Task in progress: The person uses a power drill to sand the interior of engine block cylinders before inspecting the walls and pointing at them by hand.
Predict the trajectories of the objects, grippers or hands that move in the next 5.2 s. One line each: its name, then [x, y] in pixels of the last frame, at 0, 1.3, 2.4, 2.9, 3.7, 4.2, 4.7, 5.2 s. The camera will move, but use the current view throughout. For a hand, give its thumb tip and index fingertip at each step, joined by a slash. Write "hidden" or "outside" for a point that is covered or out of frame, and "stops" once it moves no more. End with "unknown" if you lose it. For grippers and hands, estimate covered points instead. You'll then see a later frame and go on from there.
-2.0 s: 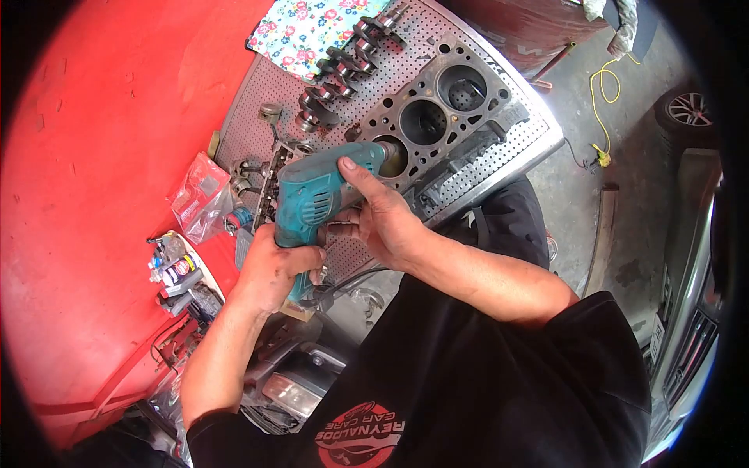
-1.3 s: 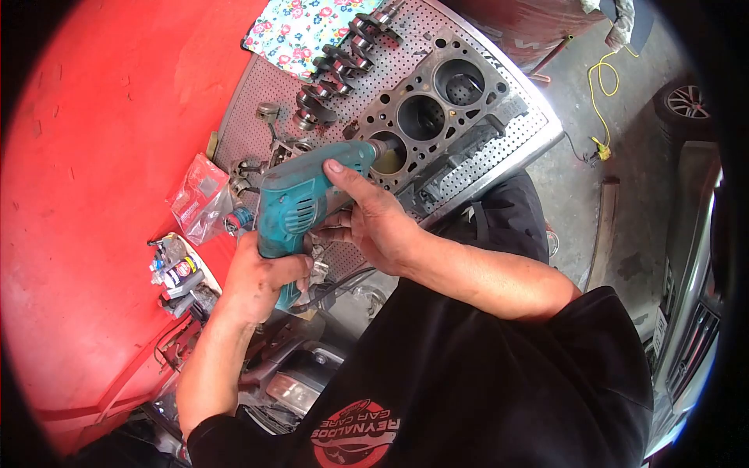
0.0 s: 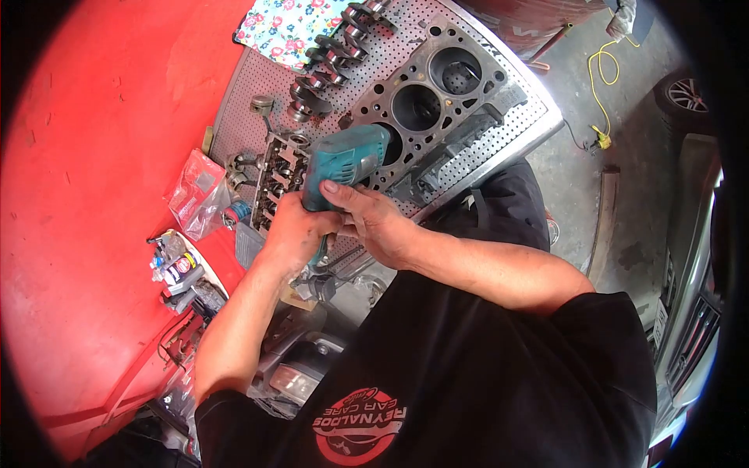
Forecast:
teal power drill with sanding attachment: [339, 164] [315, 181] [307, 194] [309, 192] [308, 194] [312, 188] [329, 176] [344, 164]
left hand: [339, 221]/[340, 215] [311, 241]/[314, 232] [309, 260]/[309, 249] [310, 255]/[312, 245] [311, 260]/[312, 247] [312, 254]/[317, 241] [328, 237]/[329, 231] [341, 221]/[346, 213]
right hand: [333, 179]/[312, 194] [339, 174]/[321, 176] [332, 194]/[314, 182] [334, 191]/[319, 183] [339, 189]/[314, 192] [345, 182]/[314, 188] [356, 173]/[324, 182] [350, 184]/[326, 193]

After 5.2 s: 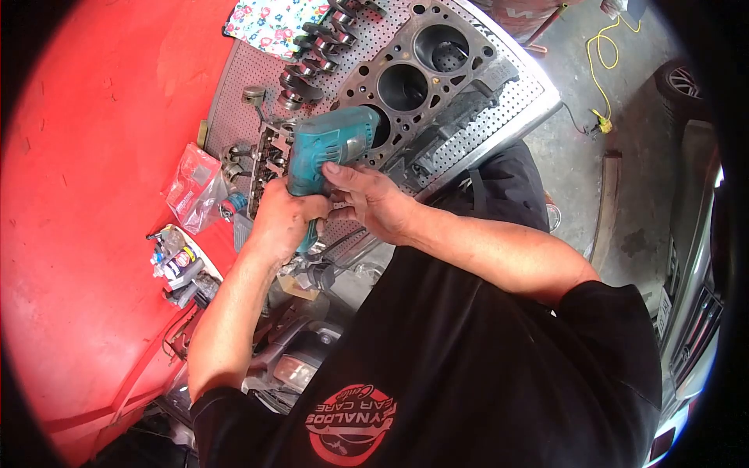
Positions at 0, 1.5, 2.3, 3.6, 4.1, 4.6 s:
teal power drill with sanding attachment: [326, 146] [293, 175] [283, 185] [279, 189] [297, 173] [316, 158]
left hand: [325, 205]/[331, 197] [295, 240]/[298, 229] [289, 258]/[286, 229] [288, 257]/[289, 241] [305, 237]/[306, 228] [319, 220]/[319, 217]
right hand: [331, 165]/[310, 178] [316, 185]/[306, 170] [303, 191]/[295, 173] [301, 196]/[292, 177] [320, 172]/[306, 170] [339, 155]/[319, 165]

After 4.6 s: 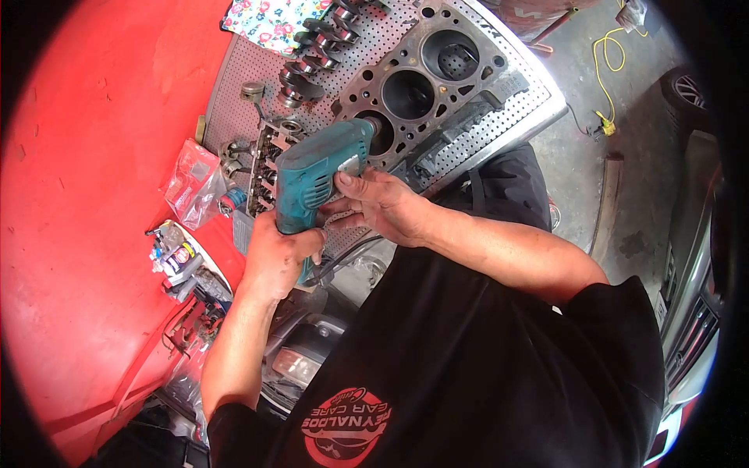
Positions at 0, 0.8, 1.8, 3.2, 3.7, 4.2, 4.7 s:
teal power drill with sanding attachment: [318, 170] [335, 158] [346, 150] [300, 210] [302, 205] [289, 216] [295, 209]
left hand: [322, 233]/[321, 230] [335, 219]/[337, 205] [343, 204]/[343, 196] [315, 274]/[312, 259] [314, 266]/[314, 255] [303, 280]/[301, 267] [308, 273]/[307, 262]
right hand: [343, 170]/[321, 175] [362, 154]/[332, 174] [361, 152]/[336, 167] [330, 210]/[320, 193] [331, 203]/[322, 192] [318, 214]/[312, 195] [324, 208]/[317, 191]

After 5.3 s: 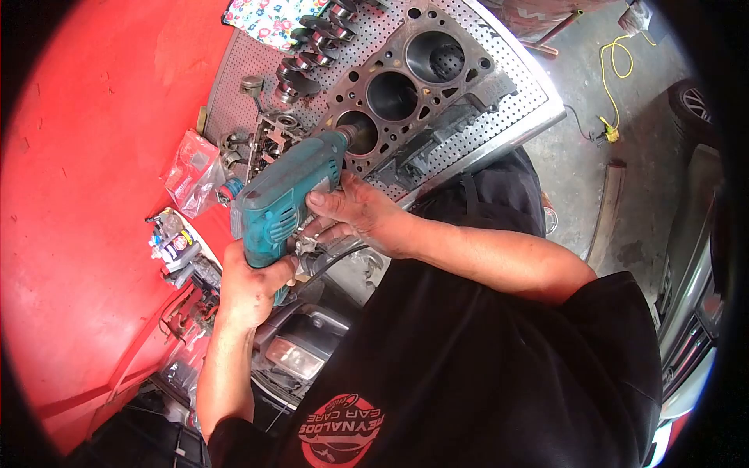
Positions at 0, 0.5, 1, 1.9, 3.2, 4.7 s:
teal power drill with sanding attachment: [284, 197] [300, 184] [318, 159] [328, 150] [270, 222] [270, 218]
left hand: [293, 258]/[292, 246] [307, 243]/[304, 235] [321, 217]/[323, 206] [326, 201]/[326, 195] [278, 284]/[279, 271] [278, 281]/[278, 262]
right hand: [312, 196]/[307, 180] [327, 180]/[316, 179] [344, 156]/[315, 188] [306, 220]/[300, 193] [295, 210]/[292, 206] [293, 206]/[290, 201]

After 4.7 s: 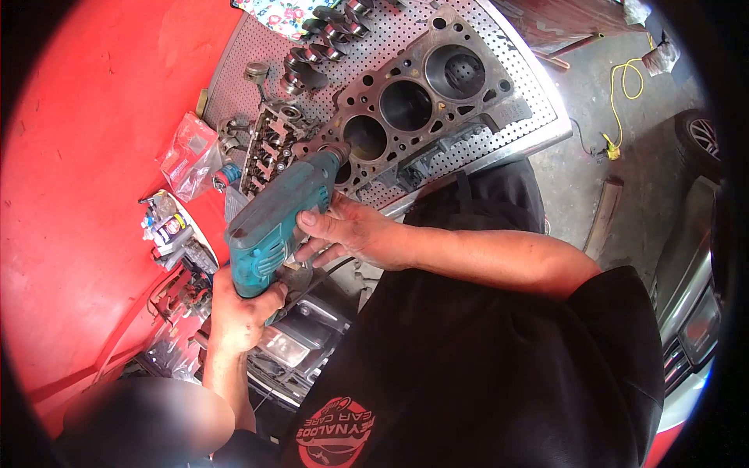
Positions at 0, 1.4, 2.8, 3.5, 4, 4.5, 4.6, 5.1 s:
teal power drill with sanding attachment: [275, 225] [302, 189] [314, 176] [306, 197] [295, 197] [305, 183] [306, 180] [318, 174]
left hand: [281, 287]/[281, 268] [306, 249]/[305, 244] [327, 212]/[324, 208] [288, 278]/[263, 218] [281, 291]/[240, 225] [286, 270]/[275, 238] [286, 268]/[281, 245] [309, 240]/[307, 232]
right hand: [301, 218]/[295, 206] [334, 176]/[314, 192] [298, 159]/[314, 149] [243, 232]/[256, 216] [235, 266]/[236, 235] [246, 224]/[257, 211] [247, 221]/[258, 208] [278, 188]/[293, 183]

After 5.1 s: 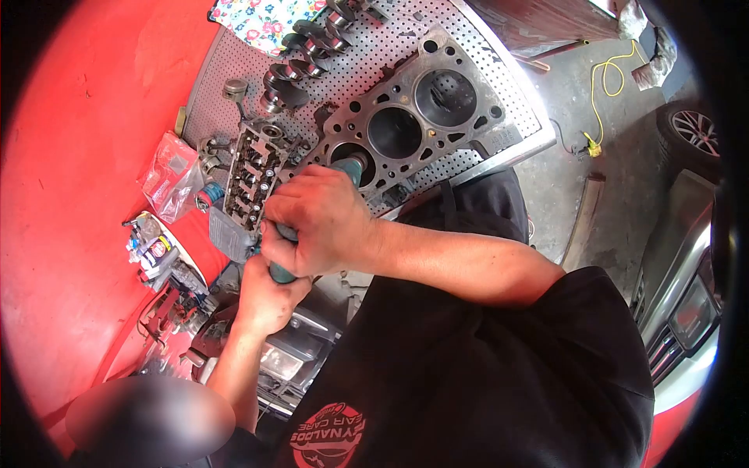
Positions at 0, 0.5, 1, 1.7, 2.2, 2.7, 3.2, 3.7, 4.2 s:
teal power drill with sanding attachment: [310, 211] [308, 206] [306, 204] [300, 221] [293, 231] [301, 222] [305, 212] [300, 213] [305, 208]
left hand: [305, 275]/[302, 266] [320, 244]/[314, 241] [319, 245]/[313, 242] [300, 318]/[257, 268] [297, 323]/[247, 271] [300, 319]/[259, 264] [299, 304]/[277, 269] [289, 314]/[272, 278] [299, 298]/[286, 268]
right hand: [272, 231]/[287, 225] [295, 190]/[307, 184] [292, 190]/[305, 185] [250, 300]/[256, 275] [249, 320]/[250, 290] [253, 298]/[256, 271] [257, 280]/[262, 256] [250, 282]/[257, 262] [257, 267]/[268, 248]

